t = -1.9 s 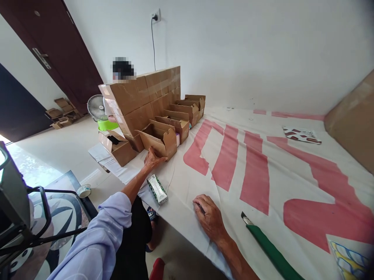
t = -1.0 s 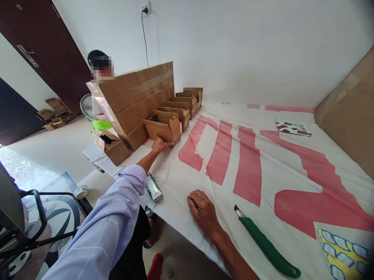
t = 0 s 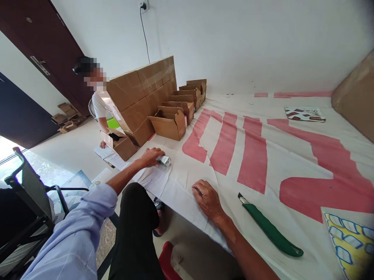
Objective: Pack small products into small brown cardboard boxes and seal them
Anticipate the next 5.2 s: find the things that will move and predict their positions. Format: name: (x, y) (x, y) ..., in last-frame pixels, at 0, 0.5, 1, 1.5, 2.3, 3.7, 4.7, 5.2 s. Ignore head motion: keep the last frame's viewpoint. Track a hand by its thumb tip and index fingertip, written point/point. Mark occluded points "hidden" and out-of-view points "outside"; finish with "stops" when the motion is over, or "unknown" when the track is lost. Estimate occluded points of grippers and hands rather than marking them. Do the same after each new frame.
small green and white carton: (163, 160) (169, 141) (172, 135) (168, 137) stops
strip of clear tape: hidden hidden (74, 134) hidden hidden (93, 132) (107, 172) (151, 278)
left hand: (158, 164)/(165, 158) (168, 146)/(167, 140) (175, 140)/(171, 135) (171, 149)/(172, 141) (101, 132)/(103, 138) (99, 127)/(105, 129) (109, 162)/(121, 162) (156, 278)/(172, 268)
right hand: (195, 188)/(191, 191) (195, 189)/(191, 192) (194, 187)/(192, 191) (195, 187)/(194, 190) (198, 208)/(198, 208) (200, 226)/(202, 223) (192, 225)/(196, 222) (168, 275)/(166, 255)

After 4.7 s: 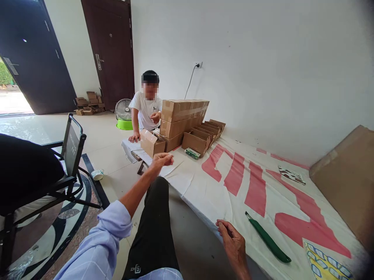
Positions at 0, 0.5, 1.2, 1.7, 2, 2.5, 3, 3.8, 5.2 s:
strip of clear tape: (172, 159) (210, 231) (224, 261) (229, 269) (233, 270) (232, 268) (232, 270) (236, 276) (228, 276)
left hand: (174, 154)/(173, 157) (216, 230)/(215, 235) (226, 267)/(224, 272) (227, 273)/(222, 278) (227, 276)/(225, 279) (227, 276)/(226, 279) (227, 278)/outside outside (222, 277)/(216, 275)
right hand: (217, 220)/(215, 222) (215, 236)/(204, 231) (235, 259)/(221, 247) (245, 259)/(230, 249) (248, 257)/(234, 248) (248, 256)/(236, 248) (251, 258)/(236, 250) (260, 262)/(243, 254) (240, 279)/outside

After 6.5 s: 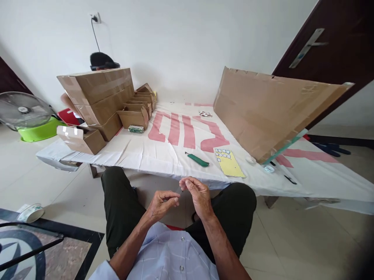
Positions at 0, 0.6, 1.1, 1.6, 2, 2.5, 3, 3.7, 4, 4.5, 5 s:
strip of clear tape: (181, 191) (180, 187) (179, 186) (179, 185) (180, 187) (166, 192) (171, 207) (178, 210) (174, 206) (172, 202) (169, 192)
left hand: (180, 199)/(182, 199) (179, 196)/(182, 193) (177, 195)/(181, 189) (178, 196)/(181, 185) (178, 198)/(180, 185) (156, 182)/(161, 175) (172, 183)/(183, 173) (171, 190)/(173, 191) (167, 195)/(173, 191) (168, 195)/(169, 194) (168, 190)/(168, 190)
right hand: (186, 181)/(181, 182) (184, 179)/(180, 183) (182, 178)/(178, 184) (181, 177)/(177, 183) (182, 176)/(176, 181) (181, 173)/(176, 183) (174, 184)/(170, 192) (172, 193)/(171, 202) (170, 193)/(169, 202) (170, 196)/(168, 203) (169, 192)/(167, 201)

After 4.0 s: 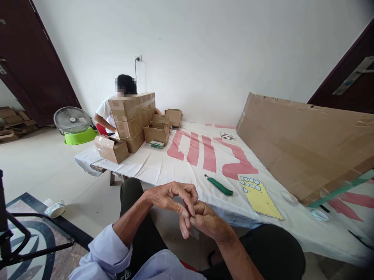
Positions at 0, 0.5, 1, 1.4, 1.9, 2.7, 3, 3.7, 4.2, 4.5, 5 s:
strip of clear tape: (195, 236) (193, 231) (190, 217) (189, 213) (186, 196) (184, 195) (182, 196) (175, 197) hidden hidden hidden
stack of Super Meal pouches: hidden hidden hidden hidden (91, 142) (91, 142) (91, 142) (91, 142) (97, 142) (95, 144) (158, 193)
left hand: (189, 221)/(195, 218) (191, 222)/(190, 220) (191, 215)/(189, 216) (191, 213)/(187, 213) (186, 196)/(184, 198) (184, 194)/(183, 195) (183, 194)/(182, 195) (111, 148)/(108, 154) (109, 140)/(104, 144) (116, 147)/(114, 145) (159, 186)/(162, 179)
right hand: (191, 219)/(188, 229) (191, 223)/(187, 230) (189, 218)/(185, 228) (189, 216)/(181, 221) (183, 204)/(181, 192) (181, 197)/(179, 199) (179, 198)/(178, 200) (176, 189)/(176, 194) (172, 188)/(173, 194) (179, 186)/(178, 192) (190, 196)/(186, 201)

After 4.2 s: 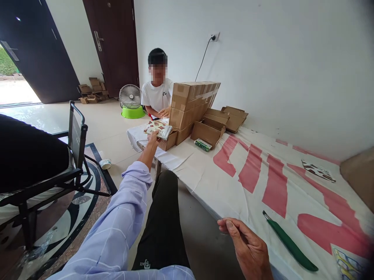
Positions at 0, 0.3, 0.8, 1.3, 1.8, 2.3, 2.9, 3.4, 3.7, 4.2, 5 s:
stack of Super Meal pouches: (158, 130) (176, 142) (245, 254) (234, 233) (244, 242) (255, 250) (243, 253) outside outside outside outside
left hand: (159, 127)/(154, 128) (167, 137)/(165, 134) (211, 209)/(210, 197) (219, 208)/(213, 194) (223, 201)/(234, 208) (238, 217)/(250, 214) (215, 227)/(215, 213) (203, 267)/(199, 256) outside outside outside
right hand: (227, 220)/(220, 223) (239, 224)/(230, 225) (263, 257)/(248, 254) outside/(251, 279) (271, 273)/(261, 270) (286, 273)/(276, 267) outside outside outside outside outside/(210, 277)

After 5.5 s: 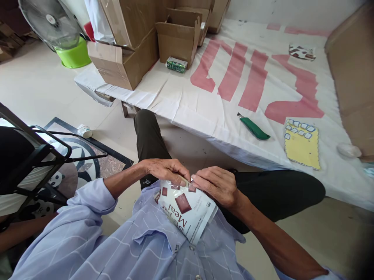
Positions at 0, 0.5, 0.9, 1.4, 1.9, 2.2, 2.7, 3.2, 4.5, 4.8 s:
stack of Super Meal pouches: (186, 208) (188, 207) (189, 208) (190, 208) (190, 207) (190, 207) (192, 210) (198, 200) (179, 147) (175, 144)
left hand: (188, 189)/(187, 190) (196, 191)/(183, 190) (197, 192)/(186, 191) (197, 191)/(185, 192) (198, 192)/(190, 191) (200, 193)/(186, 190) (201, 195)/(186, 193) (198, 187)/(184, 189) (186, 124)/(166, 127) (178, 118)/(158, 122)
right hand: (194, 182)/(189, 181) (198, 183)/(192, 183) (200, 183)/(195, 184) (201, 183)/(197, 183) (207, 184)/(199, 182) (205, 183)/(199, 182) (204, 182)/(199, 180) (198, 182)/(194, 180) (188, 151)/(187, 154) unknown

